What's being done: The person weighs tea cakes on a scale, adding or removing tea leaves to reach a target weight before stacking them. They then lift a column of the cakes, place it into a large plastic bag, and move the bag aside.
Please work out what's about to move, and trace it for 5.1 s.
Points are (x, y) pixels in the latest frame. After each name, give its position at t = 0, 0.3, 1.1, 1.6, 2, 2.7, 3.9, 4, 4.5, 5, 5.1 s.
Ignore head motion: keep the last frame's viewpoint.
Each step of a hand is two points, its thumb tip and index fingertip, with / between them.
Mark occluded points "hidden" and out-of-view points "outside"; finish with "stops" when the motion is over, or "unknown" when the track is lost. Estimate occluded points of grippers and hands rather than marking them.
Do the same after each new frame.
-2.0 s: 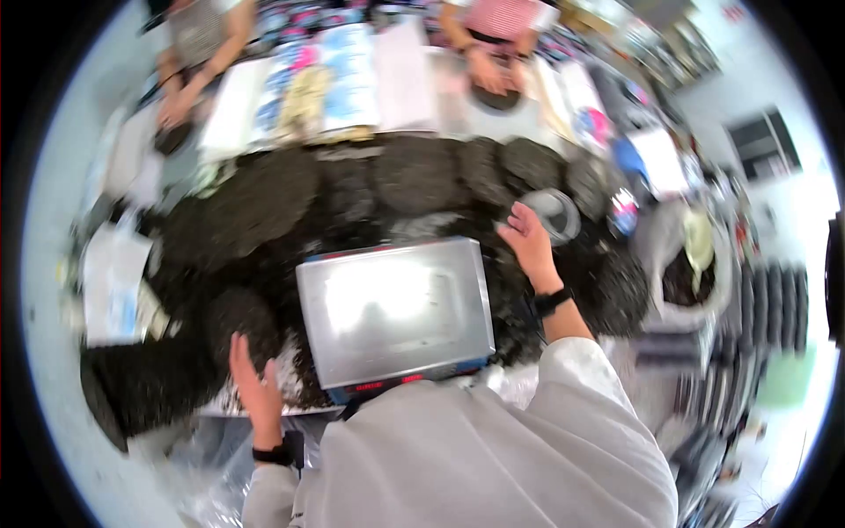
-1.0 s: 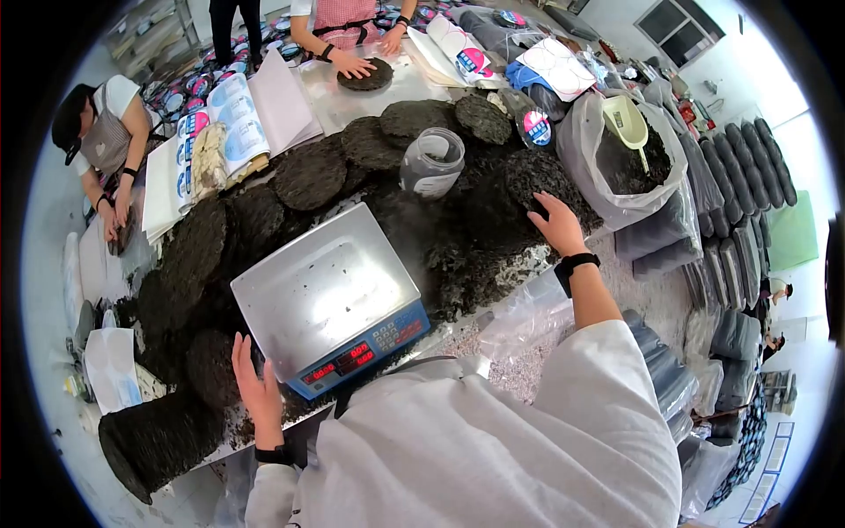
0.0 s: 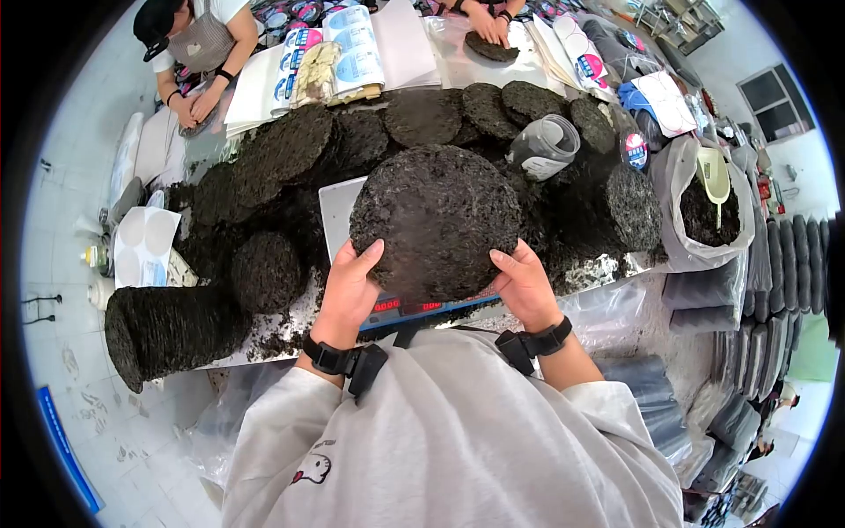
dark round tea cake: (267, 271) (267, 271) (260, 268) (371, 218) (431, 231) (430, 232) (428, 229) (426, 230) (212, 211) (217, 192) (217, 192)
left hand: (380, 239)/(382, 214) (340, 239)/(354, 223) (279, 279)/(271, 252) (313, 233)/(314, 227) (267, 235)/(247, 221) (440, 293)/(444, 243) (346, 213)/(332, 198) (374, 237)/(362, 231) (204, 250)/(208, 244) (231, 230)/(230, 230) (237, 234)/(235, 234)
right hand: (493, 247)/(484, 228) (497, 243)/(490, 224) (478, 291)/(475, 270) (458, 220)/(461, 190) (532, 215)/(544, 189) (473, 231)/(486, 211) (518, 152)/(523, 138) (470, 190)/(477, 173) (429, 216)/(425, 189) (620, 238)/(636, 220) (623, 235)/(642, 217)

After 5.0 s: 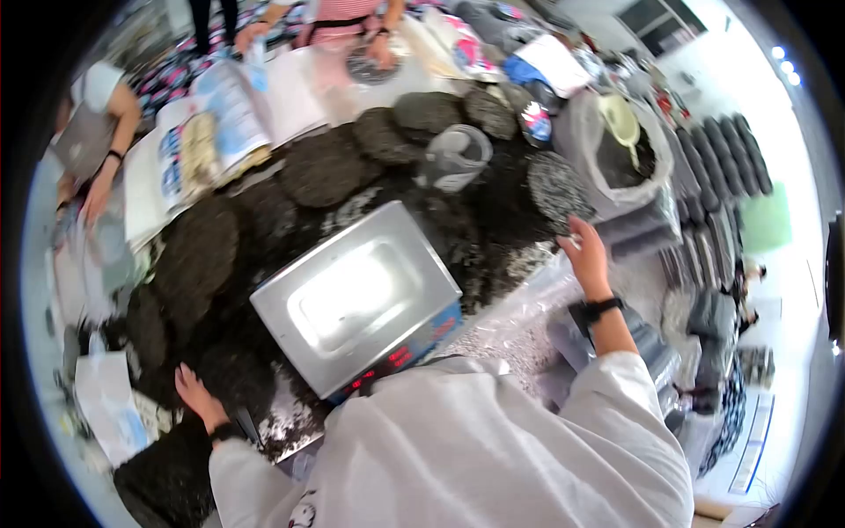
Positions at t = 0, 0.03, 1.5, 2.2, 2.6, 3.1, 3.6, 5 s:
dark round tea cake: (557, 191) (557, 191) (387, 219) (346, 225) (352, 211) (395, 213) (361, 306) (361, 306)
left hand: (182, 365)/(179, 362) (190, 367)/(186, 364) (399, 278)/(390, 256) (357, 278)/(346, 265) (366, 268)/(356, 242) (311, 318)/(299, 296) (277, 394)/(240, 379) (261, 397)/(233, 381)
right hand: (557, 238)/(568, 215) (559, 233)/(573, 209) (471, 275)/(476, 273) (443, 240)/(445, 241) (478, 164)/(476, 151) (471, 242)/(457, 224) (486, 329)/(472, 315) (403, 400)/(383, 398)

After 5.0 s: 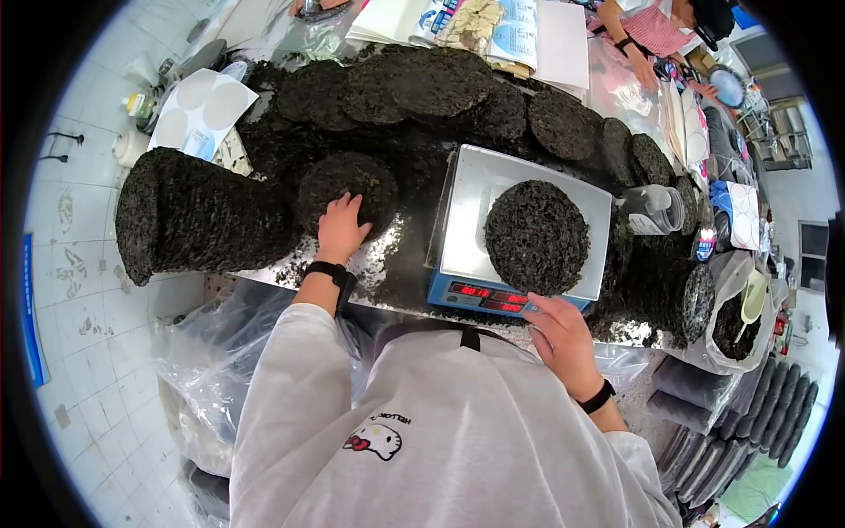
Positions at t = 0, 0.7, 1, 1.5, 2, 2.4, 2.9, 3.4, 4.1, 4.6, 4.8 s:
dark round tea cake: (347, 194) (549, 237) (550, 242) (550, 242) (495, 224) (311, 71) (313, 88) stops
dark round tea cake: (697, 302) (697, 302) (697, 302) (697, 302) (697, 302) (697, 302) (697, 302) (698, 300) (697, 282) (558, 245) (543, 235)
left hand: (366, 227)/(357, 192) (480, 224)/(467, 201) (370, 182)/(351, 157) (575, 241)/(588, 188) (444, 189)/(435, 179) (289, 99)/(293, 100) (353, 183)/(345, 180) (531, 185)/(528, 169) (546, 236)/(544, 209) (518, 244)/(521, 228) (478, 226)/(477, 209)
right hand: (535, 329)/(528, 311) (593, 248)/(612, 221) (641, 274)/(655, 258) (654, 259)/(667, 242) (553, 248)/(564, 220) (657, 281)/(674, 264) (680, 304)/(699, 301) (698, 315)/(707, 317) (708, 320)/(713, 309) (599, 298)/(603, 269) (587, 290)/(589, 263)

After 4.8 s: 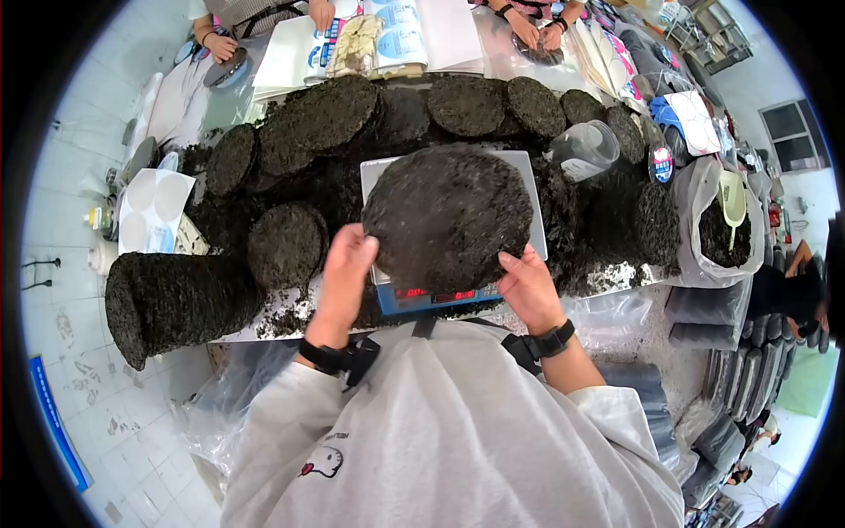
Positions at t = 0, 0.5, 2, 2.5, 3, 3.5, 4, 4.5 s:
dark round tea cake: (446, 218) (515, 207) hidden hidden hidden hidden hidden hidden
dark round tea cake: (287, 246) (287, 246) (287, 246) (287, 246) (458, 229) (230, 176) (235, 161) (235, 161)
dark round tea cake: (657, 224) (657, 224) (657, 224) (657, 224) (657, 224) (657, 224) (657, 224) (675, 226)
left hand: (368, 235)/(369, 219) (312, 276)/(295, 236) (424, 201)/(410, 144) (495, 227)/(503, 189) (445, 228)/(422, 185) (239, 209)/(229, 192) (281, 211)/(274, 214) (515, 189)/(516, 179)
right hand: (505, 254)/(501, 227) (555, 255)/(559, 232) (584, 230)/(584, 214) (530, 219)/(538, 199) (498, 225)/(504, 221) (494, 198)/(494, 178) (641, 248)/(663, 230) (678, 259)/(683, 241)

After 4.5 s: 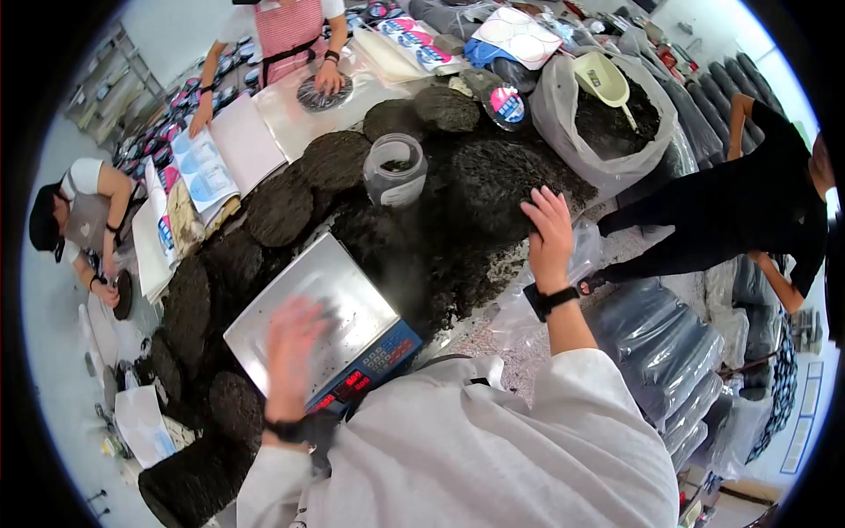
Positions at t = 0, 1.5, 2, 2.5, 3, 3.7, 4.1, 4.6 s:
dark round tea cake: (508, 187) (323, 324) (326, 304) (319, 330) stops
dark round tea cake: (236, 407) (236, 407) (186, 431) (235, 352) (311, 338) (311, 338) (309, 330) (254, 343)
clump of loose tea leaves: hidden hidden hidden hidden hidden hidden (417, 223) (391, 228)
left hand: (285, 319)/(294, 297) (261, 421)/(237, 402) (198, 449)/(191, 443) (254, 404)/(236, 387) (290, 396)/(252, 372) (341, 373)/(302, 336) (339, 375)/(316, 331) (276, 394)/(249, 363)
right hand: (533, 224)/(520, 204) (344, 355)/(345, 333) (353, 345)/(338, 323) (394, 328)/(373, 308) (436, 319)/(418, 297) (404, 239)/(417, 211) (413, 234)/(423, 208) (397, 236)/(404, 214)

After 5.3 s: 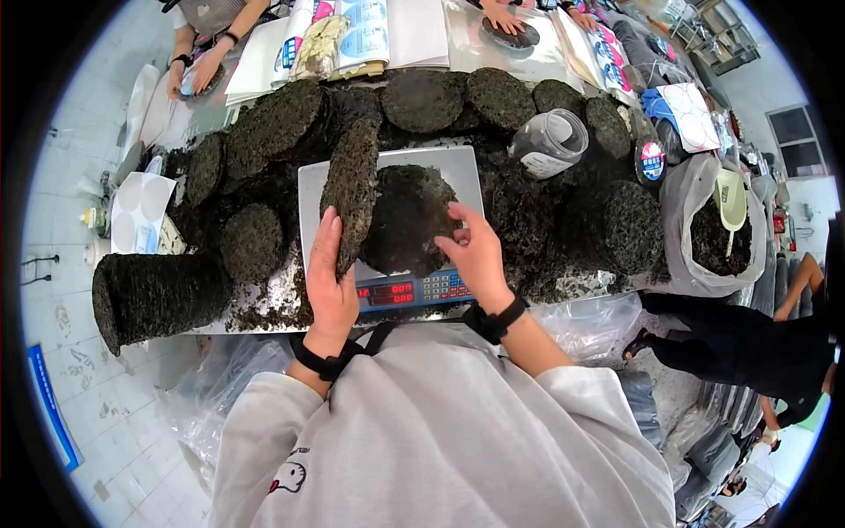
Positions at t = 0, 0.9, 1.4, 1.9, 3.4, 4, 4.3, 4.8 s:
dark round tea cake: (350, 194) (397, 217) (365, 227) (215, 161) (202, 171) stops
dark round tea cake: (632, 227) (632, 227) (632, 227) (632, 227) (414, 199) (393, 227) hidden hidden
dark round tea cake: (252, 243) (252, 243) (252, 243) (252, 243) (252, 243) (223, 218) (395, 226) (395, 226)
left hand: (341, 257)/(334, 211) (295, 206)/(278, 167) (322, 224)/(314, 213) (210, 185)/(201, 181) (260, 252)/(257, 230) (219, 269)/(215, 253) (400, 292)/(406, 246) (338, 233)/(338, 188)
right hand: (435, 235)/(450, 200) (551, 188)/(558, 171) (401, 219)/(413, 198) (485, 215)/(495, 189) (456, 238)/(457, 226) (465, 285)/(467, 251) (499, 296)/(502, 265) (518, 177)/(529, 155)

